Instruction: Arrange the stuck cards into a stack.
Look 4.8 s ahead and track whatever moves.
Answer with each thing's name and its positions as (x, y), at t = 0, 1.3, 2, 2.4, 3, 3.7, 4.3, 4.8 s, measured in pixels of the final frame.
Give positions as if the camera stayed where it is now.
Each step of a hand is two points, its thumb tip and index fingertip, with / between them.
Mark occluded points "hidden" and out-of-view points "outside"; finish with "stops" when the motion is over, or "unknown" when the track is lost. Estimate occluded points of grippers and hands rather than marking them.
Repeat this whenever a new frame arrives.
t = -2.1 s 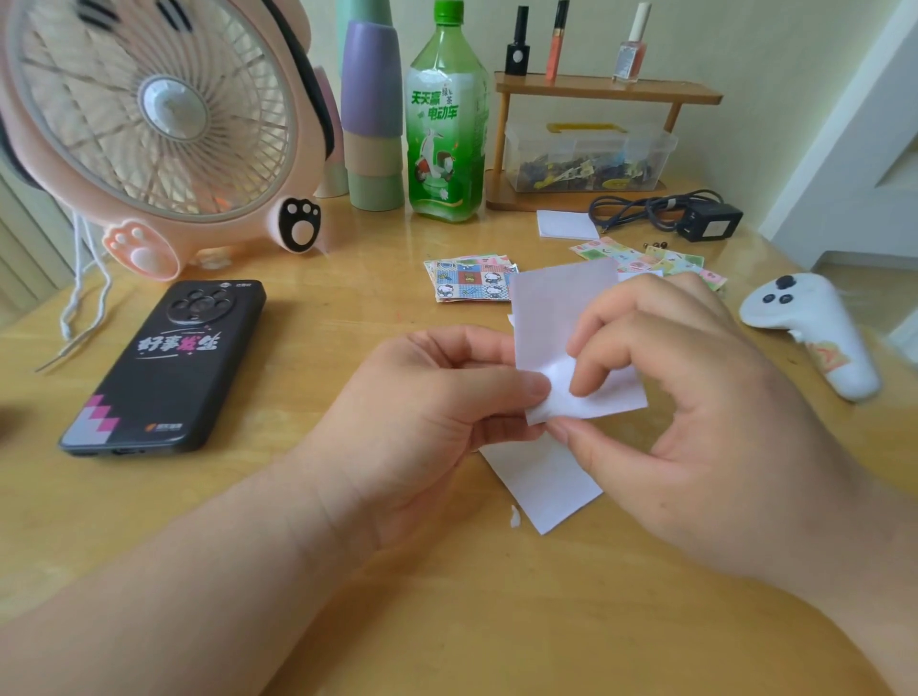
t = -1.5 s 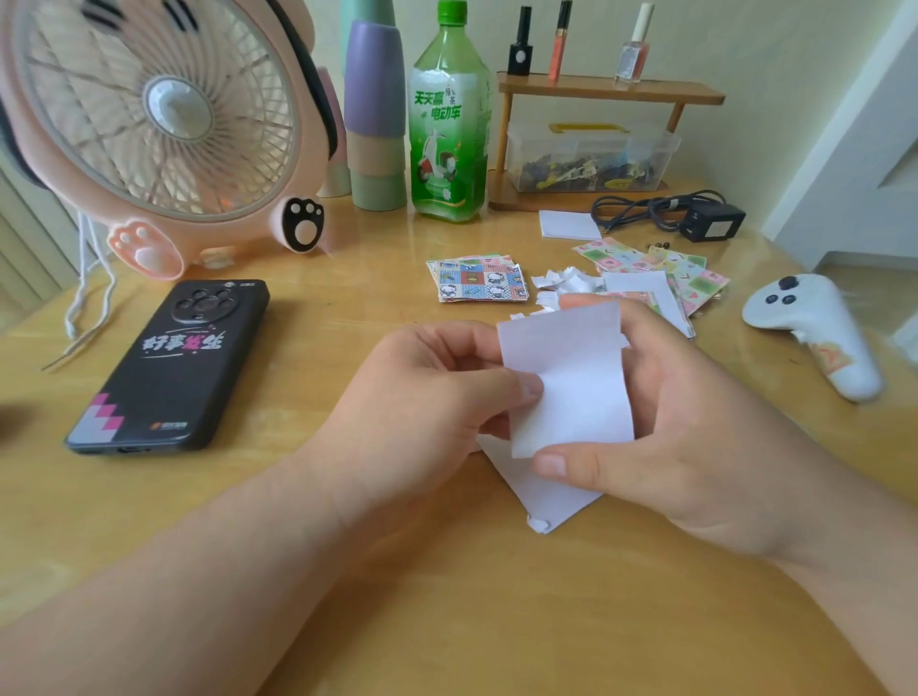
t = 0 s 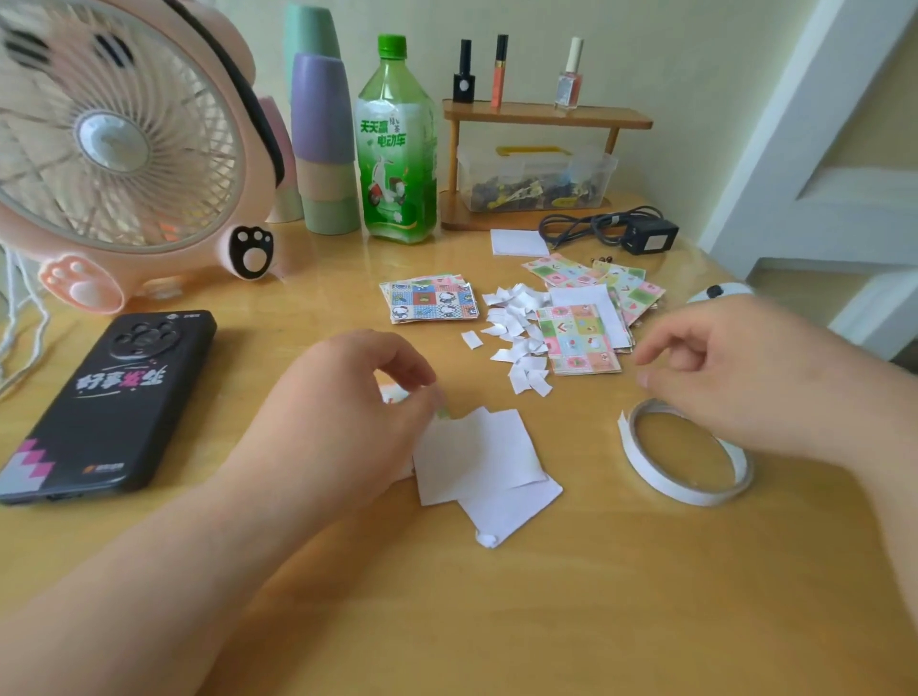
roll of white double-sided tape: (686, 452) (520, 403) (524, 436) (528, 443) (534, 443) (521, 451) (494, 424) (465, 448)
left hand: (436, 378)/(431, 389) (506, 392)/(503, 340) (502, 391)/(506, 321) (497, 370)/(528, 342) (502, 380)/(519, 342) (481, 347)/(510, 342) (494, 356)/(496, 345) (517, 378)/(497, 364)
right hand: (631, 367)/(630, 370) (519, 418)/(507, 324) (508, 356)/(516, 386) (512, 364)/(507, 395) (497, 374)/(507, 408) (497, 371)/(487, 385) (487, 384)/(485, 419) (492, 400)/(500, 440)

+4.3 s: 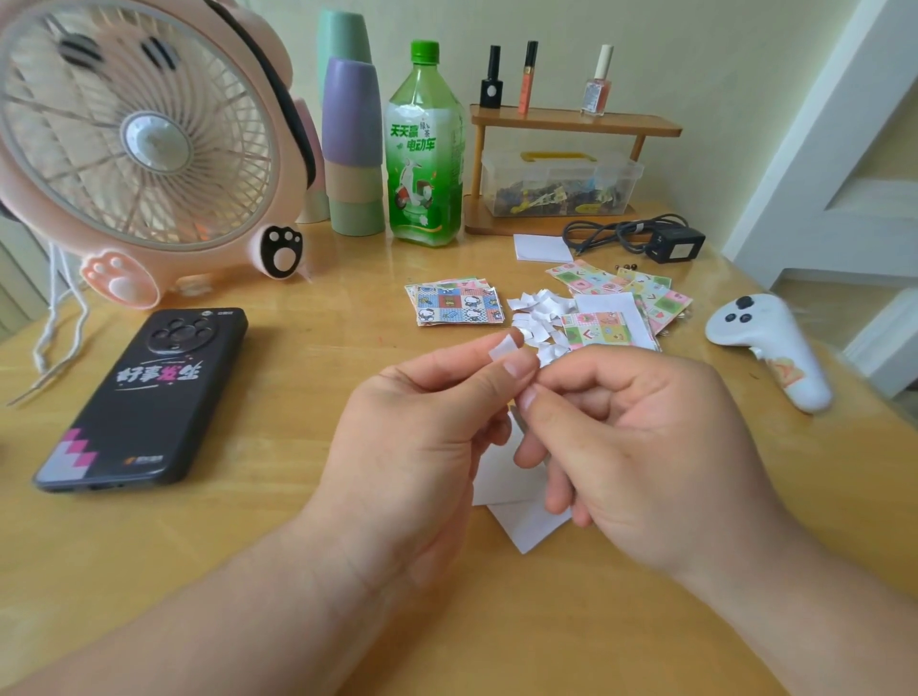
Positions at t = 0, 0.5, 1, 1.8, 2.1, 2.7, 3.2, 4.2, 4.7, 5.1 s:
paper card with white back and pink patterned front: (505, 474) (505, 474) (505, 474) (505, 474) (505, 474) (536, 485) (530, 466) (540, 499) stops
roll of white double-sided tape: (534, 431) (505, 454) (472, 483) (597, 395) (619, 380) (625, 401) (625, 401) hidden hidden hidden
small piece of white tape: hidden hidden hidden (494, 348) (490, 356) (506, 384) (512, 393) (563, 380) (567, 369) (566, 358)
left hand: (534, 362)/(534, 352) (556, 385)/(533, 371) (503, 352)/(506, 355) (511, 392)/(510, 341) (513, 383)/(520, 361) (517, 402)/(526, 382) (523, 369)/(537, 394) (456, 306)/(563, 369) (443, 275)/(568, 350) (431, 297)/(587, 358)
right hand: (525, 390)/(524, 425) (528, 406)/(536, 446) (445, 486)/(465, 522) (605, 323)/(622, 251) (577, 375)/(579, 321) (560, 481)/(528, 368) (561, 422)/(545, 395) (572, 364)/(577, 340) (581, 391)/(554, 355) (576, 366)/(578, 327)

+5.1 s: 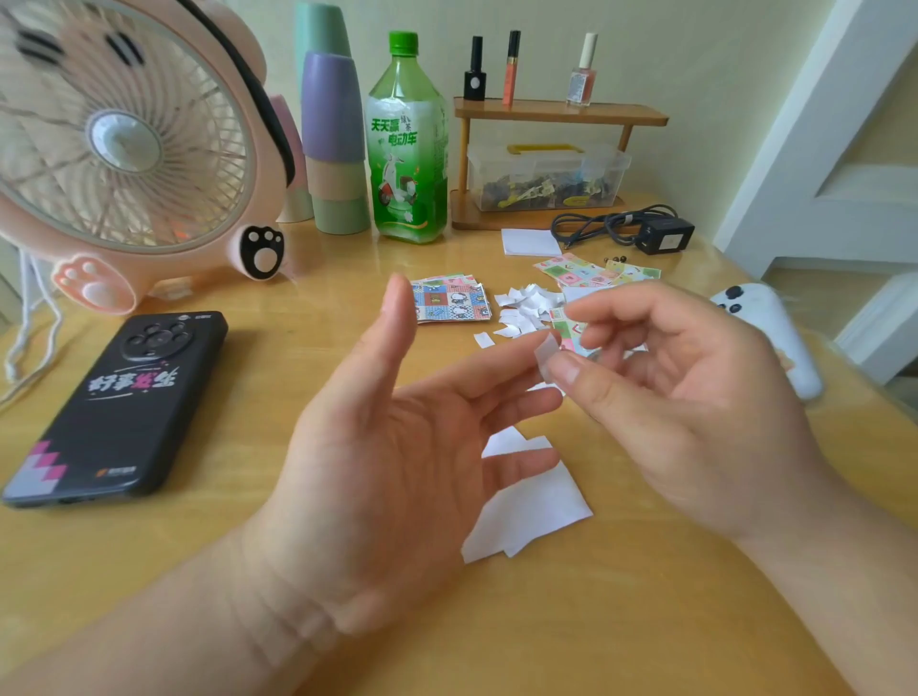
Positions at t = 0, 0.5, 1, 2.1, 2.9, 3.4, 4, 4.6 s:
small piece of white tape: (548, 356) (577, 342) (574, 347) (520, 403) (561, 346) stops
left hand: (404, 297)/(571, 355) (498, 365)/(610, 343) (483, 358)/(595, 351) (521, 359)/(536, 422) (462, 339)/(561, 346) (473, 352)/(570, 343) (485, 365)/(575, 343) (476, 337)/(560, 347)
right hand: (558, 363)/(560, 323) (582, 358)/(573, 406) (575, 371)/(567, 409) (580, 385)/(561, 378) (546, 362)/(568, 352) (555, 361)/(572, 350) (554, 364)/(573, 347) (551, 364)/(565, 347)

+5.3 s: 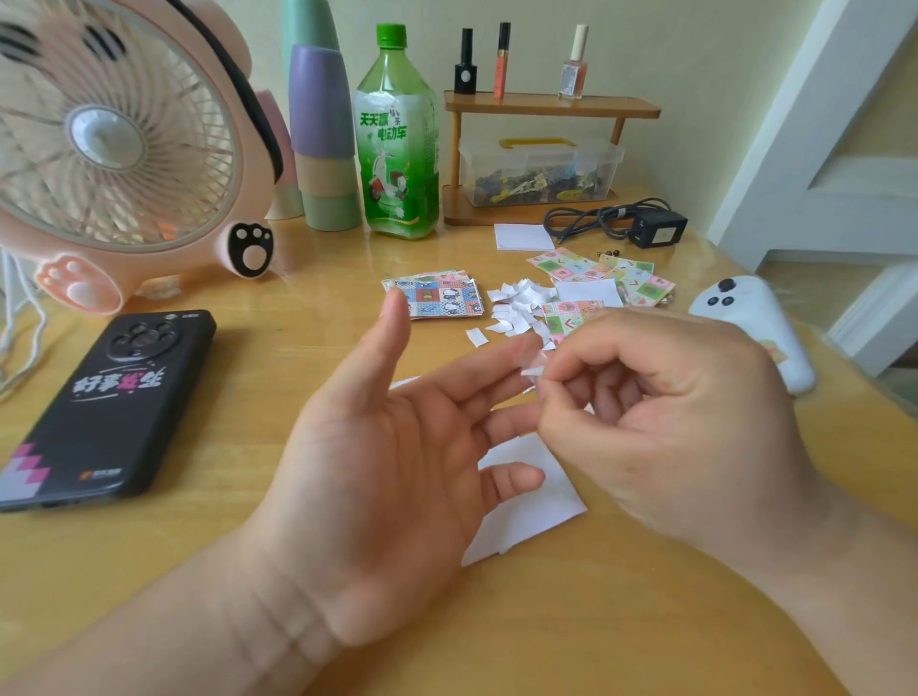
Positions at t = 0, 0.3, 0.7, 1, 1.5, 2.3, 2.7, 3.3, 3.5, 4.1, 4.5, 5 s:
paper card with white back and pink patterned front: (522, 502) (522, 502) (522, 502) (522, 502) (511, 501) (531, 459) (535, 443) (556, 442) (562, 447) (587, 462) stops
left hand: (406, 296)/(549, 353) (396, 287)/(519, 343) (384, 285)/(476, 325) (497, 399)/(478, 332) (525, 478)/(521, 341) (498, 434)/(481, 343) (494, 415)/(458, 315) (515, 434)/(484, 337) (505, 432)/(483, 328) (510, 425)/(529, 356) (529, 413)/(530, 345) (532, 416)/(545, 356)
right hand: (552, 386)/(554, 392) (546, 384)/(561, 389) (564, 348)/(567, 341) (576, 378)/(544, 368) (500, 490)/(489, 384) (510, 401)/(511, 333) (516, 411)/(499, 415) (516, 398)/(514, 404) (520, 415)/(505, 413) (546, 409)/(515, 398) (543, 410)/(487, 397) (535, 409)/(489, 383)

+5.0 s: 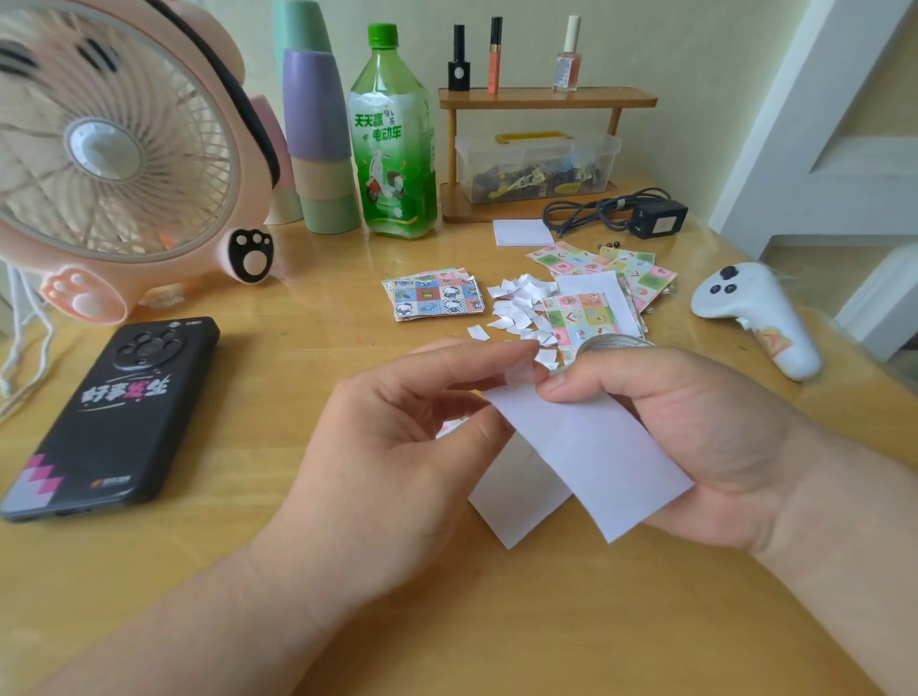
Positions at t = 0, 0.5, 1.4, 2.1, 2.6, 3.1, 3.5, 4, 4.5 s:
paper card with white back and pink patterned front: (588, 451) (593, 441) (589, 350) (559, 378) (567, 375) (547, 367) (531, 360) (511, 351) (447, 329)
left hand: (533, 410)/(544, 349) (533, 412)/(543, 389) (512, 381)/(521, 376) (529, 418)/(426, 261) (513, 424)/(462, 257) (516, 440)/(534, 253) (442, 362)/(469, 301) (456, 343)/(472, 394) (442, 354)/(443, 366)
right hand: (537, 403)/(490, 379) (554, 405)/(567, 409) (552, 376)/(522, 438) (540, 390)/(512, 368) (573, 369)/(568, 304) (551, 406)/(554, 418) (535, 453)/(542, 482) (559, 355)/(507, 372) (518, 381)/(480, 319)

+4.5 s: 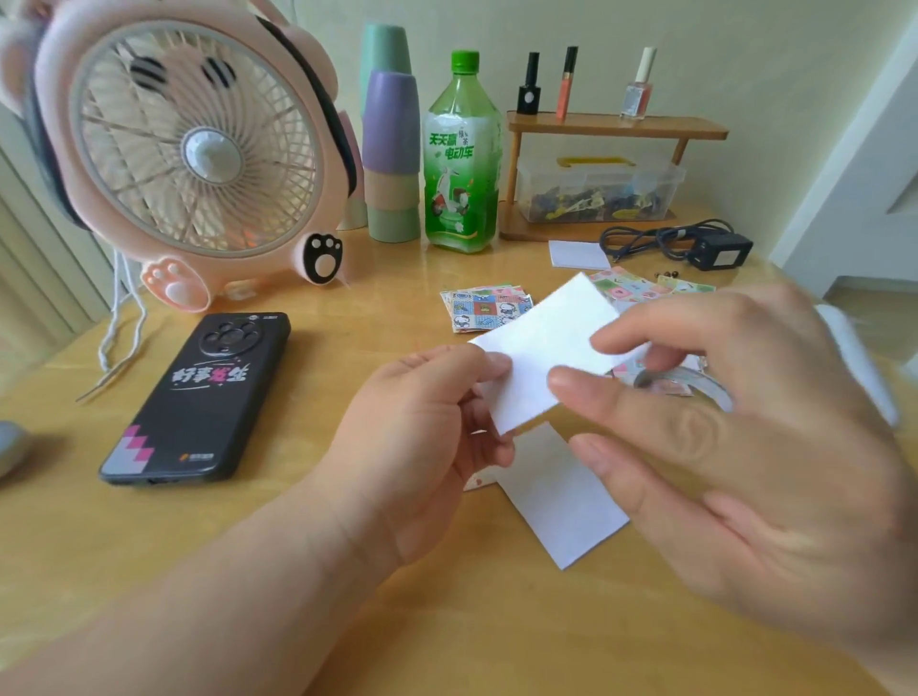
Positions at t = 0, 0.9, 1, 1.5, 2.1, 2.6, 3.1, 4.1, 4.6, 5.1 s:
paper card with white back and pink patterned front: (546, 352) (577, 491) (566, 496) stops
roll of white double-sided tape: (684, 396) (684, 396) (684, 396) (672, 385) (610, 379) (645, 416) (674, 433) (665, 448) (668, 466) (644, 463)
left hand: (512, 371)/(514, 383) (561, 394)/(551, 406) (562, 381)/(544, 423) (518, 375)/(531, 376) (576, 402)/(576, 359) (606, 400)/(592, 355) (595, 386)/(603, 344) (588, 369)/(615, 368) (604, 374)/(616, 379) (585, 366)/(582, 365)
right hand: (600, 406)/(571, 344) (565, 481)/(575, 401) (596, 428)/(618, 405) (655, 410)/(628, 327) (595, 443)/(594, 308) (625, 402)/(607, 369) (628, 381)/(611, 395) (607, 392)/(581, 403) (556, 414)/(561, 400) (569, 387)/(570, 409)

